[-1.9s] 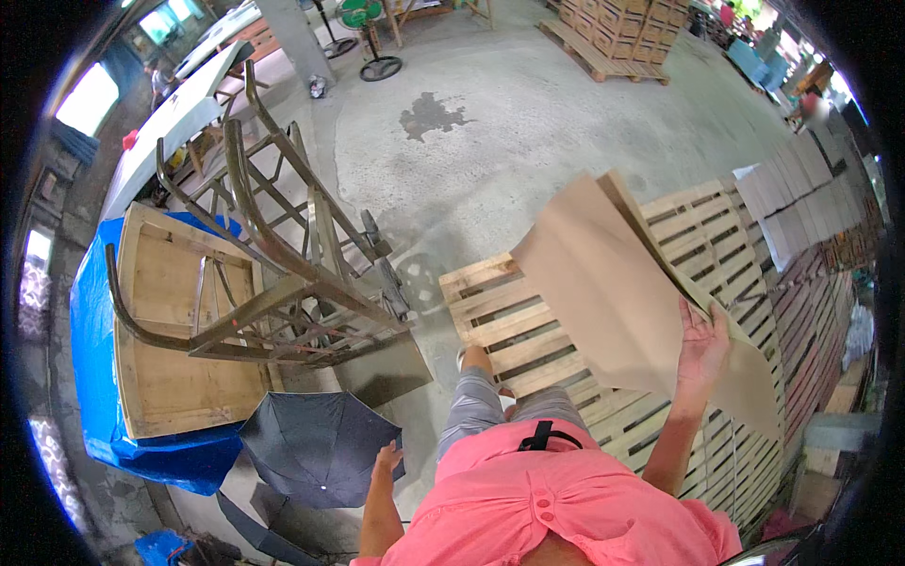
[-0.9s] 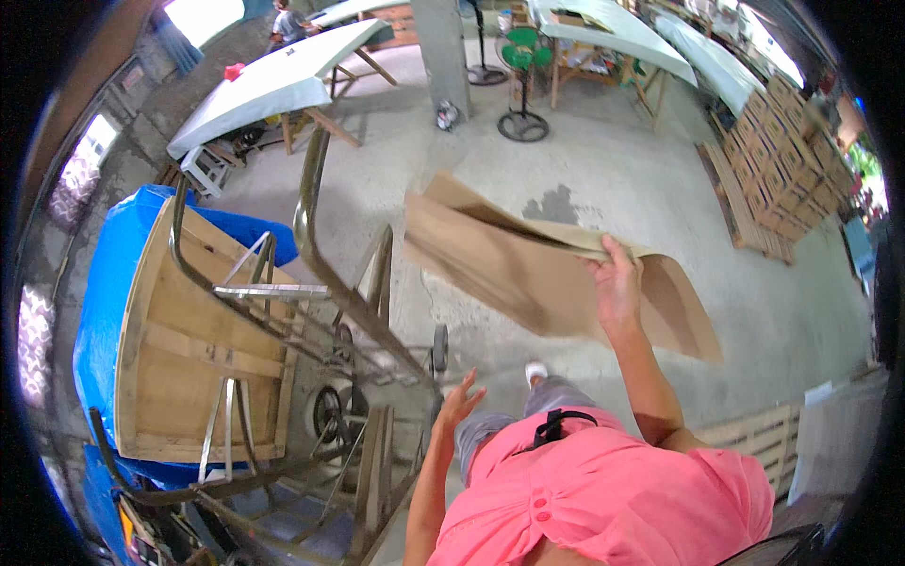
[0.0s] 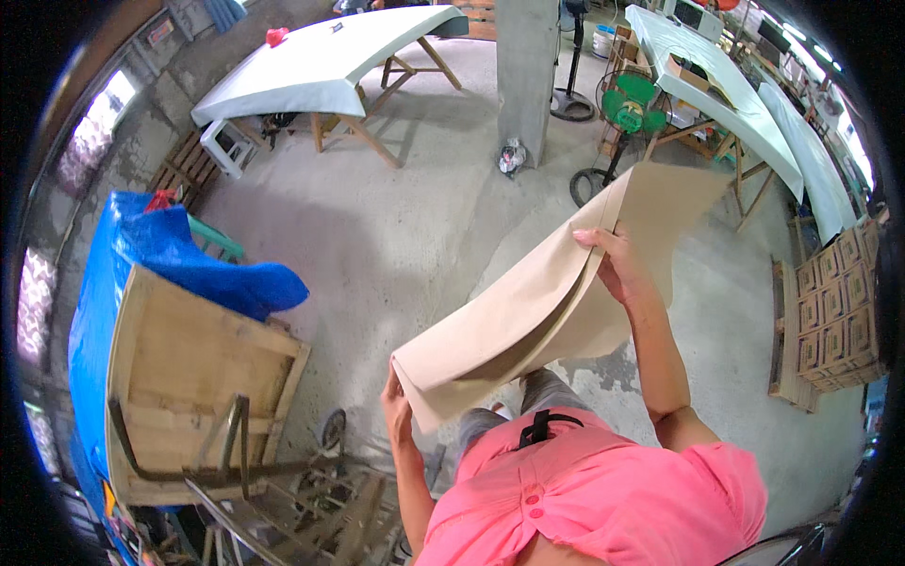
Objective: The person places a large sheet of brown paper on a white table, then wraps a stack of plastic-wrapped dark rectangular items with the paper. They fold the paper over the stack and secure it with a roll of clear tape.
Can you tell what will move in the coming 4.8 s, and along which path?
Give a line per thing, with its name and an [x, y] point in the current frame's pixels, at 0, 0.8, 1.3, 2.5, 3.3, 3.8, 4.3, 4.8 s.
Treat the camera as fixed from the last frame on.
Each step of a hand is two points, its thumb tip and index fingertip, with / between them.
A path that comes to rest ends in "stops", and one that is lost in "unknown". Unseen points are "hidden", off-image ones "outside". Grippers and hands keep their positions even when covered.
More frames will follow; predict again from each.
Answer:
large brown paper sheets: [552, 297] [418, 93] [416, 46] [484, 10] [497, 20] [493, 14] outside outside
blue and orange packing tape dispenser: [337, 27] [337, 27] [337, 27] [337, 27] [336, 32] [360, 25] [417, 2] outside
left hand: [417, 386]/[398, 367] [420, 188]/[417, 191] [395, 116]/[395, 118] [366, 31]/[357, 27] [337, 37]/[331, 36] [360, 32]/[357, 29] [415, 6]/[415, 12] outside
right hand: [579, 229]/[576, 220] [417, 43]/[418, 49] [427, 15]/[429, 19] outside outside outside outside outside

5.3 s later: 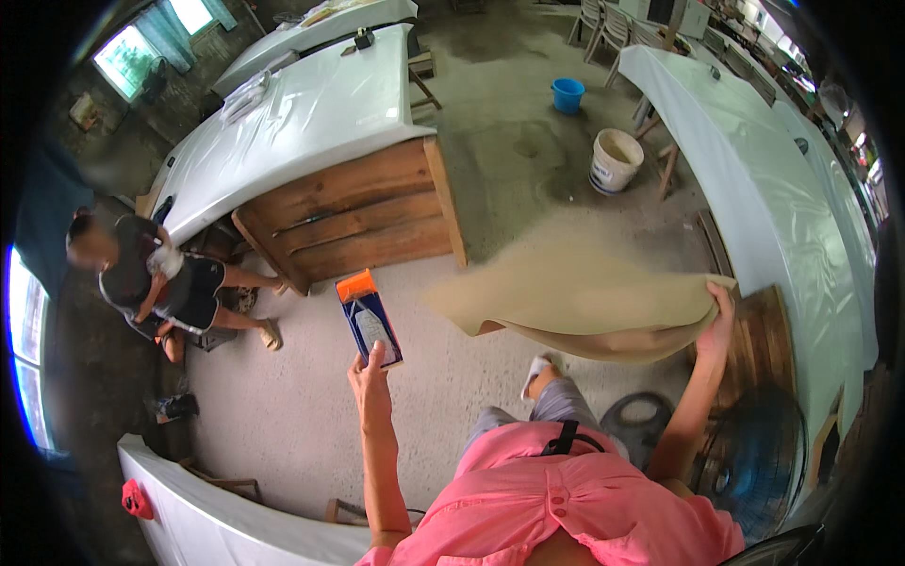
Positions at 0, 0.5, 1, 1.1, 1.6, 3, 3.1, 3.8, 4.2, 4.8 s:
large brown paper sheets: [594, 300] [643, 141] [554, 41] [543, 36] [510, 9] outside outside [368, 5] [341, 16] [324, 16]
blue and orange packing tape dispenser: [369, 320] [393, 120] [360, 84] [358, 79] [345, 72] [353, 72] stops
left hand: [375, 343]/[383, 341] [398, 142]/[399, 150] [365, 95]/[359, 104] [362, 90]/[355, 99] [348, 78]/[336, 92] [374, 39]/[353, 50] [375, 39]/[356, 50] [383, 40]/[373, 41] [388, 35]/[373, 37] [387, 35]/[383, 34]
right hand: [716, 285]/[710, 277] [656, 95]/[660, 99] outside outside outside outside outside outside outside outside

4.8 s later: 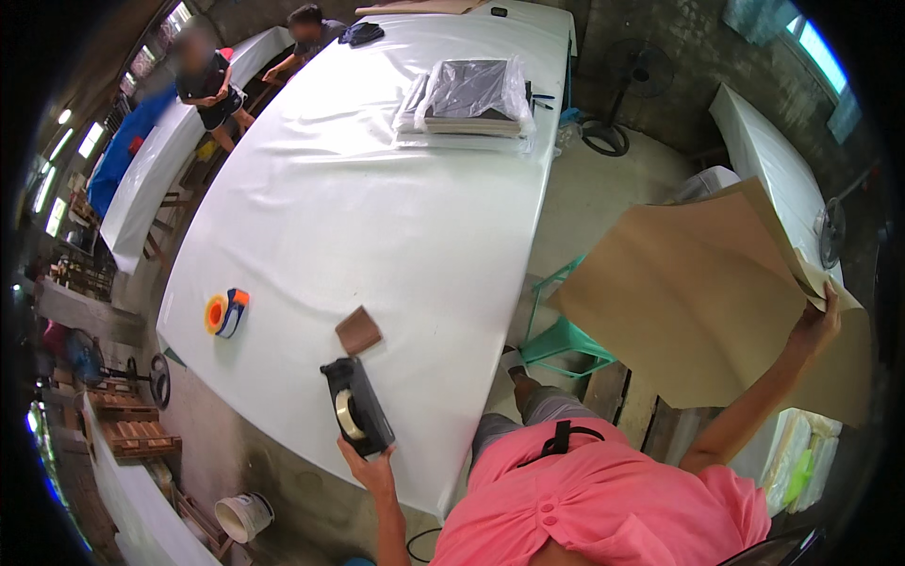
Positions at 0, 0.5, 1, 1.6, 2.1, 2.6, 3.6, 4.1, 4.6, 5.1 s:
large brown paper sheets: [707, 297] [692, 210] [705, 203] [750, 240] [768, 266] [764, 243] [743, 207] [728, 133] [516, 78] [214, 142]
black desktop tape dispenser: [358, 406] [360, 404] [357, 405] [361, 381] [349, 350] [342, 362] stops
left hand: [393, 449]/[344, 432] [394, 432]/[357, 433] [396, 431]/[377, 429] [397, 390]/[379, 400] [395, 359]/[378, 373] [443, 316]/[418, 327] [447, 315]/[422, 325] [446, 318]/[423, 328] [460, 319]/[434, 326] [475, 312]/[441, 313]
right hand: [829, 288]/[823, 279] [798, 206]/[793, 202] [811, 211]/[804, 204] [848, 268]/[843, 263] [847, 282]/[848, 282] [847, 279]/[841, 275] [819, 235]/[809, 233] [784, 104]/[778, 101] unknown

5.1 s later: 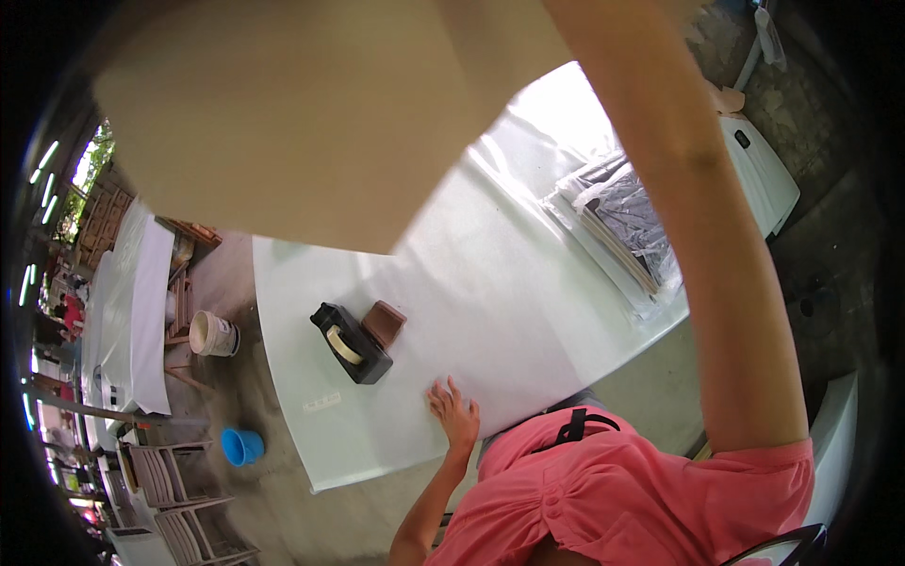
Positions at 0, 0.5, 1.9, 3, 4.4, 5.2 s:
large brown paper sheets: [339, 106] [413, 132] [466, 207] stops
stack of plastic-wrapped dark rectangular boards: [625, 219] [625, 219] [625, 219] [698, 206] [697, 192] [743, 162]
left hand: [474, 398]/[449, 376] [337, 269]/[349, 247] [553, 290]/[534, 270] [614, 261]/[609, 260] [671, 245]/[647, 234] [775, 167]/[757, 141]
right hand: outside [536, 28]/[513, 28] [646, 313]/[643, 307] [714, 274]/[715, 260] [691, 186]/[684, 200] [726, 195]/[705, 187]

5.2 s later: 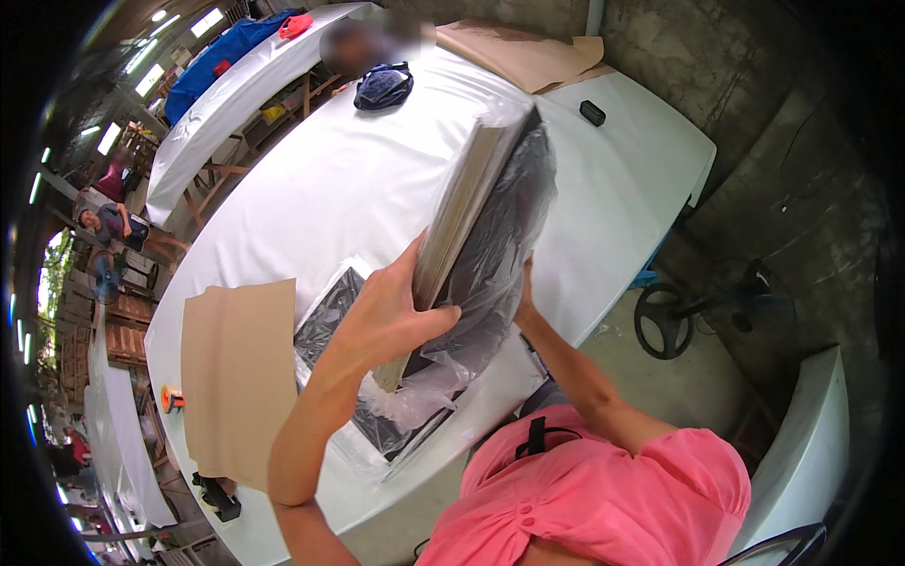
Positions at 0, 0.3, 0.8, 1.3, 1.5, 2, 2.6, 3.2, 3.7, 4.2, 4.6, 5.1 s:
stack of plastic-wrapped dark rectangular boards: [474, 241] [485, 223] [508, 180] [485, 238] [485, 241] [485, 239] [485, 239] [480, 256] [512, 266] [510, 264] [497, 270] [495, 279]
blue-handled cutters and pen: hidden [540, 348] [540, 348] [540, 348] [540, 348] [535, 355] [616, 226] stops
left hand: [449, 311]/[431, 234] [479, 278]/[455, 204] [492, 225]/[494, 163] [523, 312]/[536, 272] [521, 323]/[533, 283] [511, 311]/[496, 271] [420, 252]/[378, 253] [405, 227]/[379, 229] [438, 255]/[414, 250] [427, 248]/[406, 251] [408, 263]/[392, 263] [382, 279]/[408, 286]
right hand: [525, 249]/[491, 247] [484, 221]/[448, 217] [478, 198]/[458, 196] [555, 255]/[541, 257] [571, 261]/[558, 264] [540, 357]/[540, 343] [629, 229]/[627, 221] [511, 165]/[524, 190] [495, 191]/[504, 197] [496, 197]/[492, 201] [496, 211]/[493, 201] [503, 215]/[499, 199]

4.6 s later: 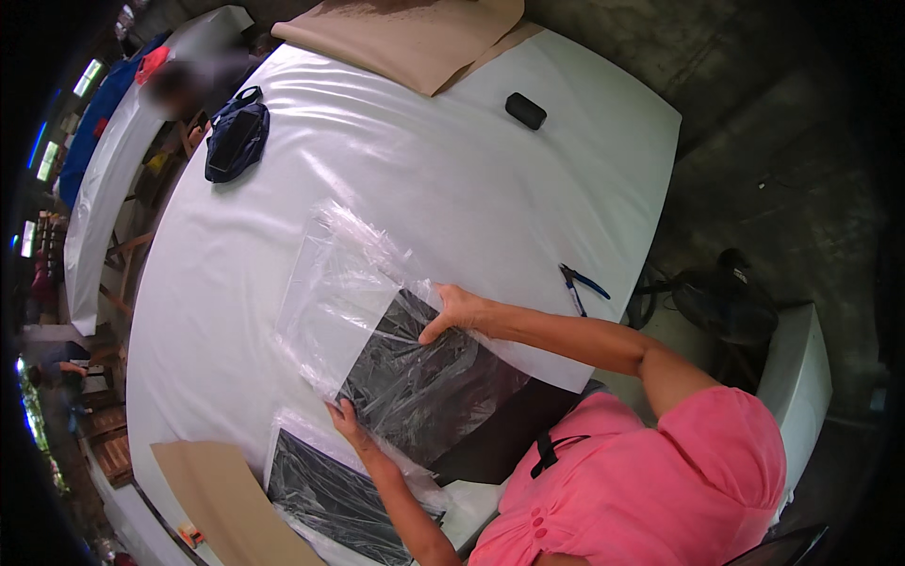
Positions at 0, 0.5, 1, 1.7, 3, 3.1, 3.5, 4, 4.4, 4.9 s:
stack of plastic-wrapped dark rectangular boards: [445, 385] [447, 416] [451, 454] [390, 416] [426, 379] [432, 373] [431, 371] [429, 378] [445, 375] [465, 398]
left hand: [341, 395]/[324, 384] [323, 435]/[352, 417] [321, 528]/[296, 494] [350, 485]/[302, 463] [352, 413]/[350, 397] [363, 403]/[356, 393] [413, 405]/[374, 393] [399, 391]/[367, 380] [378, 442]/[373, 423] [426, 487]/[398, 472]
right hand: [428, 336]/[418, 300] [440, 386]/[428, 340] [475, 452]/[417, 348] [443, 407]/[411, 316] [407, 332]/[441, 308] [417, 326]/[447, 301] [467, 358]/[466, 339] [481, 352]/[489, 351] [515, 333]/[507, 320] [573, 384]/[564, 367]

